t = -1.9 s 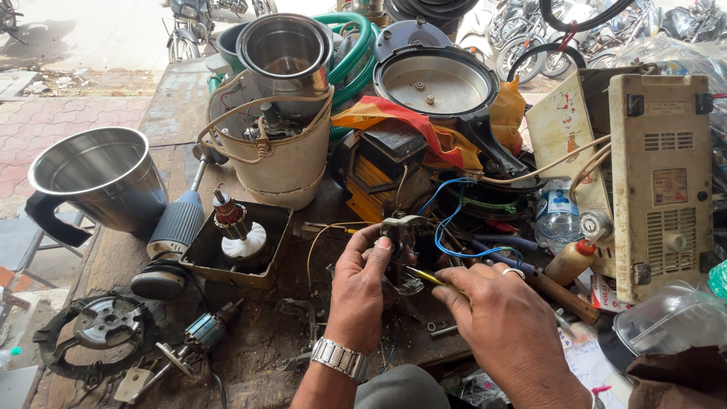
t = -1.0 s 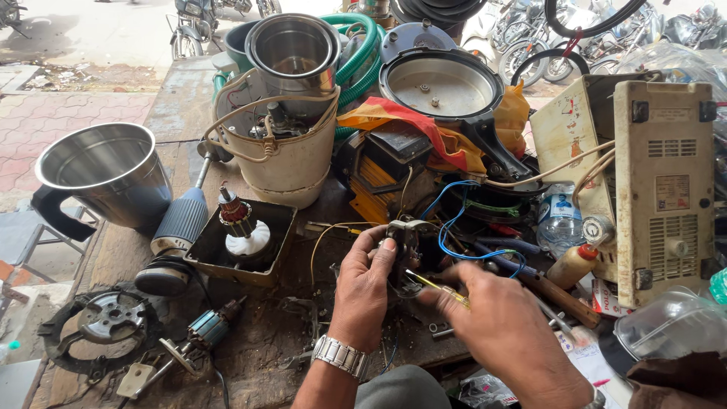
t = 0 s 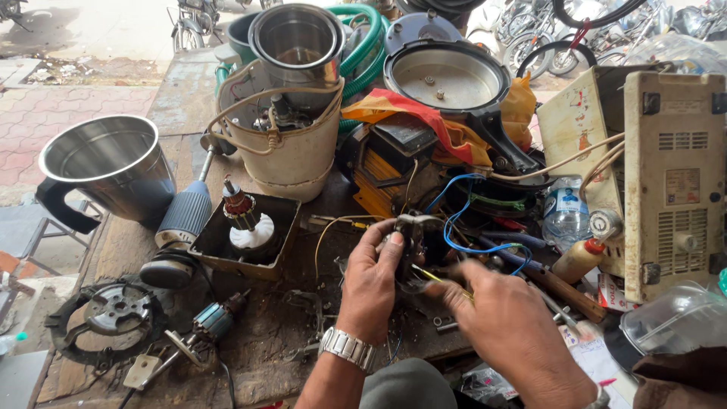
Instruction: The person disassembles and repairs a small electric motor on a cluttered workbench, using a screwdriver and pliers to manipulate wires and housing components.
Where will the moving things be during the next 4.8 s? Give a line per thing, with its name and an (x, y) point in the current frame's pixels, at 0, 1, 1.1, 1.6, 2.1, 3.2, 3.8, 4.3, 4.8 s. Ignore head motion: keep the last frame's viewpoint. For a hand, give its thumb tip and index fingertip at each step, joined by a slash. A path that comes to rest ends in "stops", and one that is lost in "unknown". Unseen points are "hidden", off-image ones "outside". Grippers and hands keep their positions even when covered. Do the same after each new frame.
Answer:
yellow-handled screwdriver: (448, 285) (429, 279) (450, 292) (437, 280) (447, 293) (428, 280) (562, 276) (565, 268) (565, 270)
right hand: (435, 283)/(459, 279) (439, 285)/(462, 290) (433, 287)/(458, 279) (440, 279)/(461, 292) (431, 293)/(448, 274) (428, 288)/(430, 286) (568, 300)/(571, 277) (568, 280)/(579, 258) (510, 263)/(514, 248)

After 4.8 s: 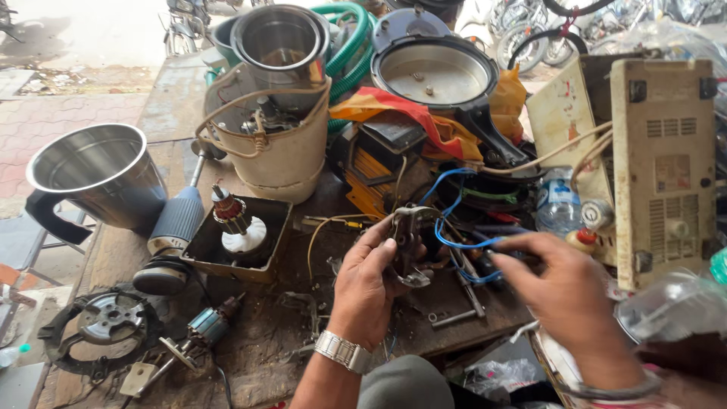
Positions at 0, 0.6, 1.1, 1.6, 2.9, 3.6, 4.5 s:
metal motor end bracket: (408, 244) (440, 266) (450, 235) (466, 227) (471, 238) (468, 256) (446, 250)
small motor with yellow wire: (358, 268) (358, 268) (358, 268) (382, 255) (350, 252) (351, 245) (351, 245)
left hand: (390, 241)/(401, 217) (431, 295)/(440, 215) (351, 244)/(342, 224) (402, 293)/(365, 226) (371, 238)/(352, 218) (424, 284)/(387, 235) (435, 292)/(380, 239)
right hand: (500, 259)/(504, 244) (459, 295)/(451, 243) (476, 272)/(486, 239) (487, 259)/(489, 236) (491, 261)/(487, 255) (472, 266)/(475, 265) (451, 266)/(470, 245)

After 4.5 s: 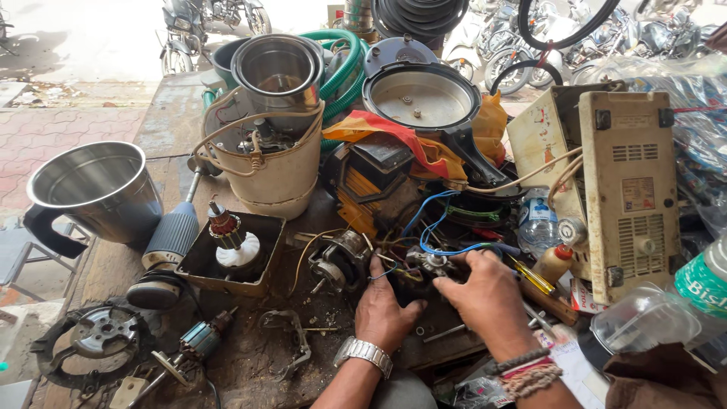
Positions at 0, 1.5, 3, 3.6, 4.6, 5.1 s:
metal motor end bracket: (433, 264) (414, 262) (371, 222) (300, 194) (366, 245) (376, 249)
motor stator with dark coils: (416, 282) (416, 287) (420, 225) (359, 195) (384, 240) (376, 236)
bundle of blue wires: (432, 227) (432, 227) (439, 216) (520, 167) (511, 255) (511, 255)
left hand: (422, 305)/(369, 253) (430, 310)/(391, 243) (378, 245)/(381, 226) (299, 216)/(346, 189) (344, 242)/(413, 236) (357, 241)/(417, 237)
right hand: (437, 280)/(456, 259) (429, 279)/(435, 258) (443, 256)/(444, 249) (615, 134)/(620, 134) (409, 297)/(430, 212) (417, 307)/(438, 219)

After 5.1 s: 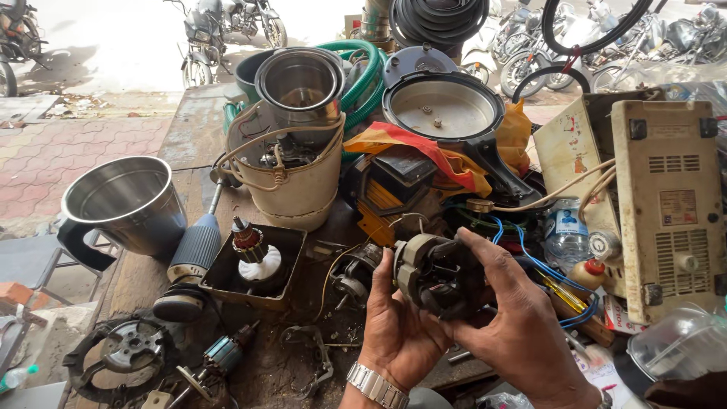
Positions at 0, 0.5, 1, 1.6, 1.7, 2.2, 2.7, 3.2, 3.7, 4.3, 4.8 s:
left hand: (382, 252)/(442, 247) (379, 254)/(440, 248) (391, 273)/(452, 260) (395, 265)/(451, 259) (396, 264)/(452, 259) (396, 269)/(457, 259) (395, 265)/(451, 257) (404, 274)/(457, 268) (402, 268)/(455, 265) (404, 270)/(449, 258) (407, 266)/(449, 258)
right hand: (443, 320)/(466, 230) (440, 320)/(460, 235) (441, 313)/(465, 233) (448, 315)/(463, 226) (451, 317)/(462, 227) (458, 320)/(461, 229) (453, 329)/(487, 217) (255, 283)/(289, 242) (215, 287)/(245, 210) (264, 298)/(285, 248) (236, 264)/(262, 230)

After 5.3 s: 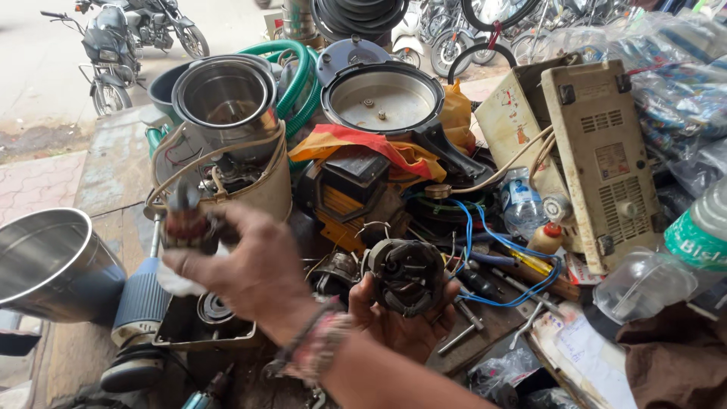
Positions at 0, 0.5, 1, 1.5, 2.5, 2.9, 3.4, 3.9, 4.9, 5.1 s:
metal motor end bracket: hidden (337, 248) (379, 164) (430, 186) (436, 182) (443, 182) (453, 178) (431, 172) (458, 172) (455, 167)
motor stator with dark coils: (406, 277) (379, 254) (406, 185) (447, 222) (451, 218) (456, 219) (466, 218) (451, 208) (478, 218) (477, 213)
rotor with white fan: (189, 235) (529, 215) (420, 288) (433, 282) (440, 272) (444, 274) (449, 271) (462, 258) (471, 263) (477, 257)
left hand: (378, 274)/(414, 257) (360, 268)/(386, 229) (440, 239)/(377, 133) (471, 270)/(416, 153) (474, 263)/(417, 150) (477, 264)/(422, 147) (489, 267)/(435, 145) (471, 255)/(421, 146) (497, 268)/(447, 146) (499, 258)/(443, 143)
right hand: (161, 261)/(187, 234) (537, 236)/(517, 197) (417, 311)/(415, 273) (428, 280)/(445, 243) (442, 261)/(484, 208) (447, 259)/(489, 206) (457, 261)/(521, 195) (481, 265)/(544, 194) (470, 258)/(439, 263) (511, 258)/(464, 249)

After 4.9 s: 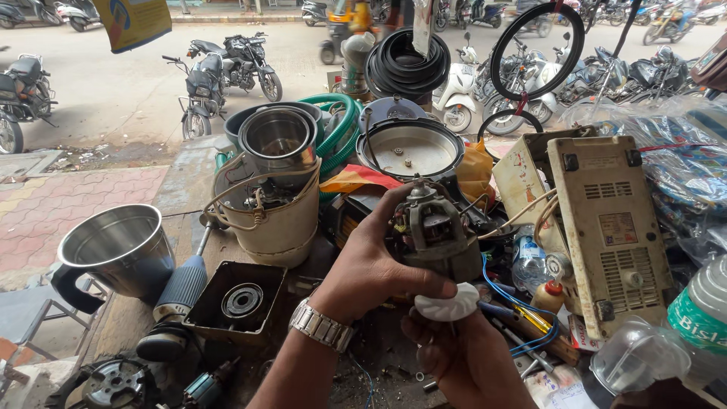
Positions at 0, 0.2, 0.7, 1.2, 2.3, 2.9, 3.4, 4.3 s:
metal motor end bracket: (427, 211) (424, 207) (414, 217) (408, 224) (389, 299) (385, 299) (381, 299) (365, 297)
motor stator with dark coils: (440, 251) (439, 247) (437, 253) (434, 253) (413, 306) (410, 308) (407, 307) (400, 302)
rotor with white fan: (445, 295) (446, 289) (452, 292) (454, 290) (440, 316) (439, 318) (434, 319) (431, 320)
left hand: (445, 294)/(426, 191) (446, 285)/(423, 187) (442, 290)/(416, 200) (440, 289)/(409, 209) (371, 294)/(427, 292) (365, 294)/(417, 290) (363, 296)/(410, 294) (394, 310)/(390, 288)
right hand: (456, 295)/(427, 296) (487, 298)/(447, 284) (487, 296)/(454, 286) (451, 310)/(471, 271) (428, 355)/(445, 271) (421, 347)/(451, 285) (428, 360)/(441, 283) (432, 356)/(444, 289)

